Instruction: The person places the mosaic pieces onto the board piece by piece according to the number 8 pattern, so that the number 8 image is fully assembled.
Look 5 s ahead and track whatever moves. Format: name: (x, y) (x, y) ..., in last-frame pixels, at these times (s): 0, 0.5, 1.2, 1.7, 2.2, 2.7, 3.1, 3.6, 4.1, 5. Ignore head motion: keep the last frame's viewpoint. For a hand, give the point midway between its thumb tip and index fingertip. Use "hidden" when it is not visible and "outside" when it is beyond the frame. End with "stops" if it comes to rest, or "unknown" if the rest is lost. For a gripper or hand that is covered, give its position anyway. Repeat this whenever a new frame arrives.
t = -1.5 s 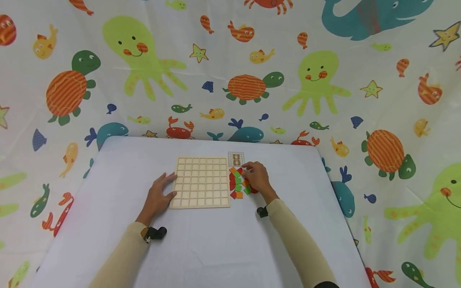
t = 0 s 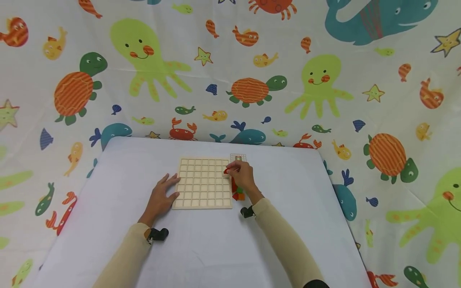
red quarter-circle tile: (226, 171) (205, 169) (197, 168) stops
orange square tile: (235, 172) (235, 172) (235, 172) (235, 172) (235, 172) (235, 172) (235, 172) (234, 172) (224, 169) (204, 169)
right hand: (223, 169) (201, 167) (193, 168) (202, 170) (230, 171) (238, 172) (231, 171) (231, 171) (221, 168) (201, 169)

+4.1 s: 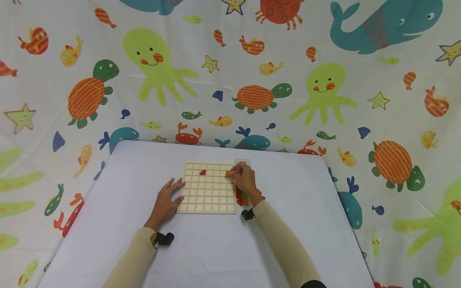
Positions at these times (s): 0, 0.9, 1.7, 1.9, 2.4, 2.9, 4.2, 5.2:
orange square tile: (228, 174) (209, 173) stops
red quarter-circle tile: (247, 177) (247, 177) (247, 177) (247, 177) (247, 177) (247, 177) (244, 176) (222, 173)
right hand: (226, 173) (206, 173) (216, 176) (226, 176) (241, 177) (242, 177) (238, 174) (219, 172)

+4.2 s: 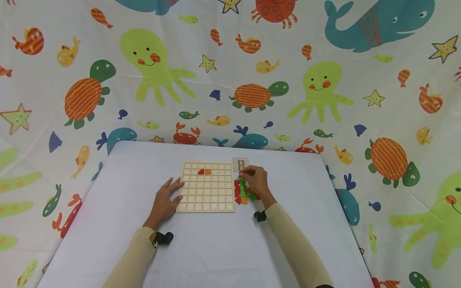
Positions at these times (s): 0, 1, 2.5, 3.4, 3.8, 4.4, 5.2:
red quarter-circle tile: (242, 174) (220, 172) (216, 171) stops
green square tile: (241, 181) (241, 181) (241, 181) (241, 181) (242, 180) (221, 177) (202, 175)
right hand: (236, 173) (217, 171) (225, 173) (239, 179) (239, 179) (218, 176) (200, 174)

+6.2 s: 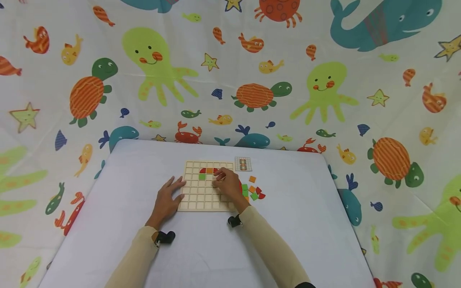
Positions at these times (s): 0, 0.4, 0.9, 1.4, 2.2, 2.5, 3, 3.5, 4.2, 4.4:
green square tile: (245, 187) (245, 187) (245, 186) (244, 186) (222, 179) (216, 178) stops
right hand: (209, 180) (229, 181) (240, 186) (241, 184) (218, 176) (213, 177) (213, 175) (214, 179) (236, 179) (236, 181)

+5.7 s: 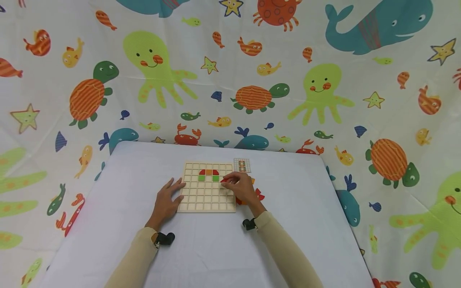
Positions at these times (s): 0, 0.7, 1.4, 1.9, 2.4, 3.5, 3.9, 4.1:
red quarter-circle tile: (224, 181) (217, 184) (219, 183) (213, 183) (208, 183) (202, 184) stops
right hand: (218, 182) (213, 184) (214, 184) (209, 182) (204, 183) (197, 184) stops

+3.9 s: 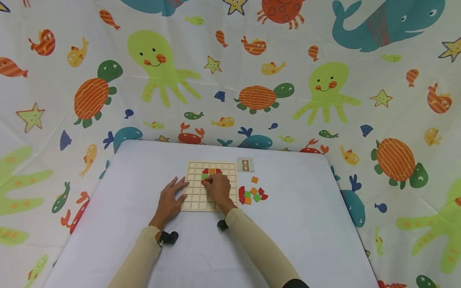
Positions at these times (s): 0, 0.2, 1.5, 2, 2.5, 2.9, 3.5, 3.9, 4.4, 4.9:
orange square tile: (255, 180) (255, 180) (255, 179) (254, 178) (241, 177) (224, 180) (212, 183) stops
right hand: (199, 181) (199, 182) (248, 178) (251, 179) (238, 176) (220, 179) (208, 182) (208, 184) (228, 185) (240, 188)

